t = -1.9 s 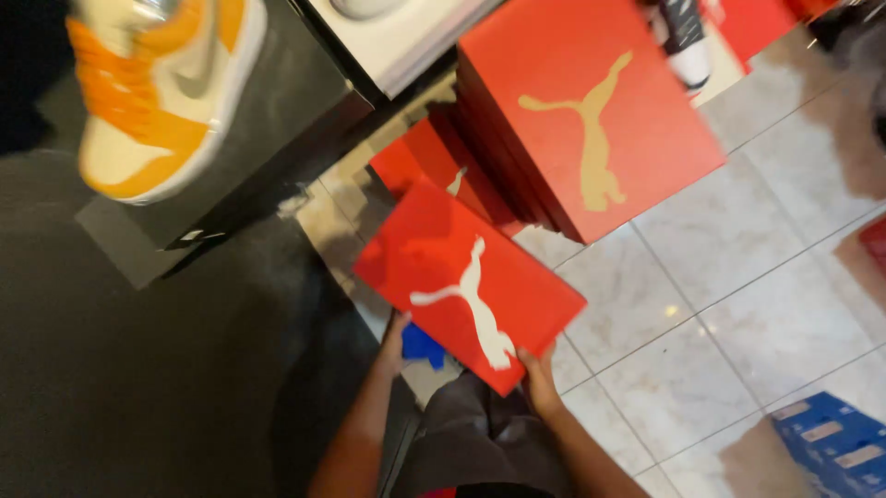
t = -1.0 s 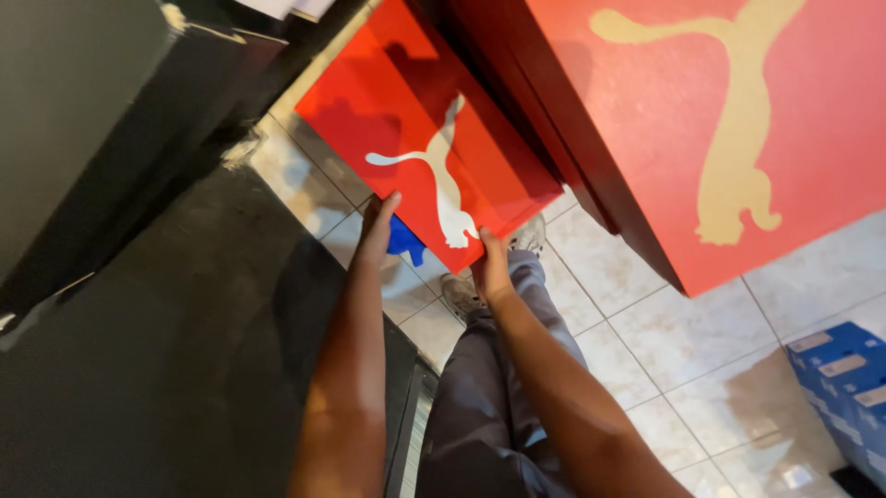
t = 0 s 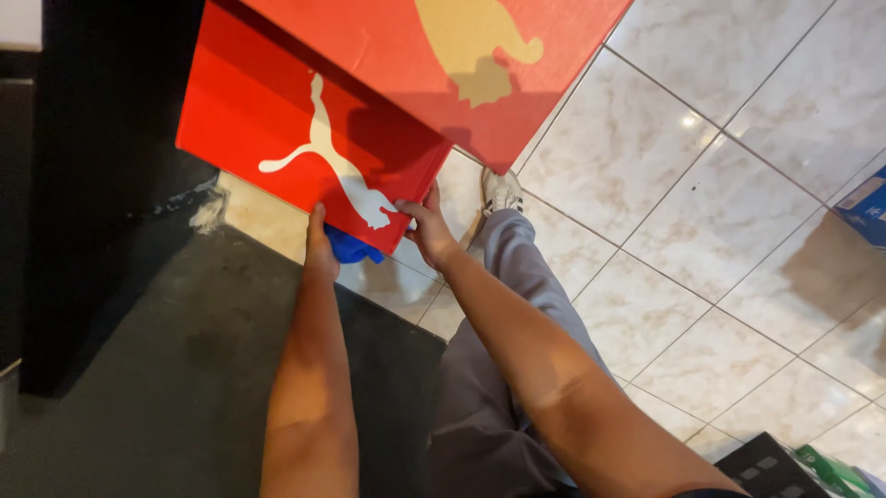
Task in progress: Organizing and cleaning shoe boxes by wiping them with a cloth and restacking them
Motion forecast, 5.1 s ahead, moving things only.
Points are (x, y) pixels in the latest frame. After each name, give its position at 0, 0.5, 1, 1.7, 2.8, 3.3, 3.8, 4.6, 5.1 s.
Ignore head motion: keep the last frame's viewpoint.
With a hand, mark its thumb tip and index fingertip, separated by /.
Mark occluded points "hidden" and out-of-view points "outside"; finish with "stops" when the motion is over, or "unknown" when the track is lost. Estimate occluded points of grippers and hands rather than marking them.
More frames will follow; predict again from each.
red Puma shoe box with gold logo: (457, 48) (457, 48) (457, 48) (457, 48) outside outside (293, 207) (297, 138) (298, 132)
blue cleaning cloth: (352, 248) (395, 295) (573, 462) outside outside outside (437, 225) (380, 174) (389, 199)
left hand: (320, 201)/(331, 197) (372, 284)/(366, 275) outside/(537, 426) outside (333, 0)/(299, 40) outside/(257, 0) (203, 305)/(229, 285) (300, 184)/(294, 190) (305, 185)/(301, 211)
right hand: (394, 200)/(427, 172) (440, 283)/(449, 241) (565, 469)/(564, 398) outside outside outside (459, 181)/(393, 93) (406, 142)/(367, 87) (418, 178)/(406, 130)

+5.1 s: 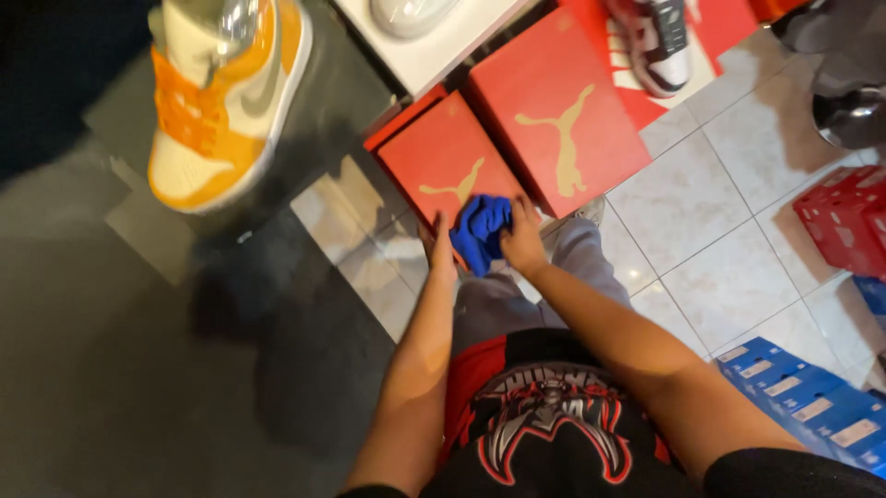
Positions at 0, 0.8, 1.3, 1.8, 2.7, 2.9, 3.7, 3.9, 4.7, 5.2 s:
blue cleaning cloth: (479, 231) (542, 317) (767, 433) outside outside outside outside outside outside outside
left hand: (452, 203)/(420, 216) (522, 296)/(529, 297) (757, 397)/(740, 382) outside outside outside outside outside outside outside
right hand: (504, 226)/(508, 197) (558, 330)/(550, 295) (759, 474)/(836, 440) outside outside outside outside outside outside outside

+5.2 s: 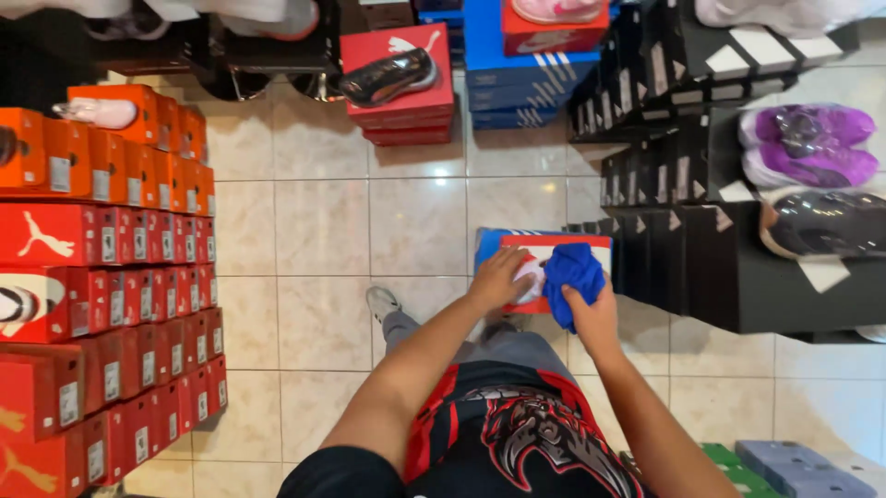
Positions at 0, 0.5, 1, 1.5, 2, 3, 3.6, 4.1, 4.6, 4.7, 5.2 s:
blue cleaning cloth: (572, 281) (405, 237) (417, 150) (448, 126) (418, 78) (428, 274) (350, 334) (437, 367) (445, 344) (473, 350) (440, 431)
small pink sneaker: (532, 281) (554, 269) stops
black plastic-wrapped sneaker with orange stripe: (388, 77) (388, 77) (388, 77) (399, 73) (361, 66) (370, 270) (412, 269) (406, 283) (368, 332) (354, 325) (373, 361)
left hand: (527, 274)/(526, 248) (335, 282)/(337, 277) (362, 151)/(364, 142) (401, 88)/(396, 57) (326, 39)/(338, 32) (366, 204)/(409, 226) (388, 237)/(447, 272) (331, 320)/(392, 248) (311, 338)/(381, 284) (299, 325)/(374, 293) (291, 348)/(360, 288)
right hand: (564, 284)/(582, 265) (398, 232)/(416, 218) (407, 154)/(429, 143) (441, 121)/(459, 120) (405, 76)/(430, 78) (379, 280)/(413, 285) (301, 354)/(352, 340) (402, 360)/(413, 357) (411, 333)/(449, 332) (461, 367)/(492, 339) (433, 415)/(434, 403)

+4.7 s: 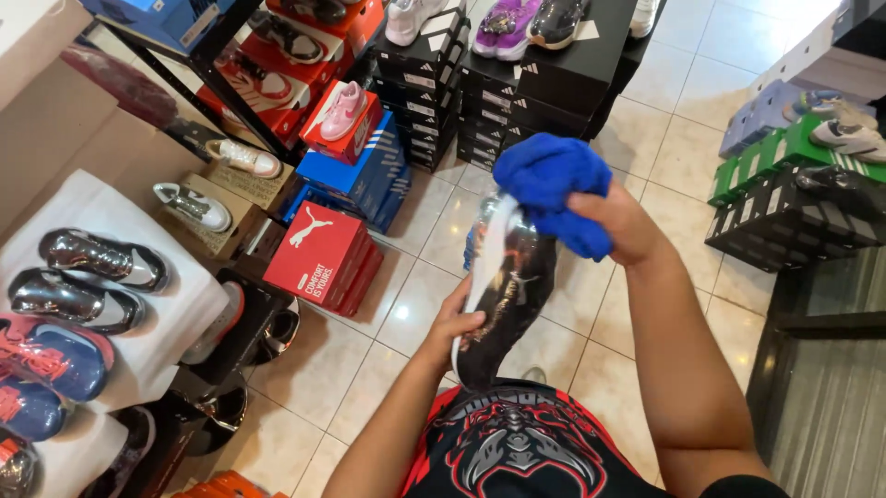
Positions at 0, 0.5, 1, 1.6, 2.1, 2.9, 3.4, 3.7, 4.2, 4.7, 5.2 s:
blue cleaning cloth: (556, 187) (610, 241) (582, 184) (510, 336) (675, 212) (603, 291) (571, 231) (560, 228) (564, 216) (435, 233) (336, 228)
black plastic-wrapped sneaker with orange stripe: (504, 284) (538, 267) (500, 283) (497, 253) (543, 290) (530, 215) (488, 191) (497, 176) (508, 179) stops
left hand: (485, 315)/(486, 262) (501, 308)/(479, 238) (471, 288)/(470, 258) (456, 277)/(519, 256) (509, 287)/(548, 289) (537, 224)/(487, 204) (502, 209)/(471, 189) (511, 199)/(484, 175) (489, 217)/(484, 213) (406, 280)/(405, 277) (331, 305)/(333, 314)
right hand: (565, 195)/(555, 175) (596, 241)/(588, 241) (562, 215)/(574, 205) (547, 360)/(549, 323) (633, 329)/(644, 310) (620, 308)/(601, 266) (576, 235)/(578, 218) (561, 238)/(574, 227) (569, 222)/(570, 206) (434, 226)/(433, 217) (341, 237)/(339, 219)

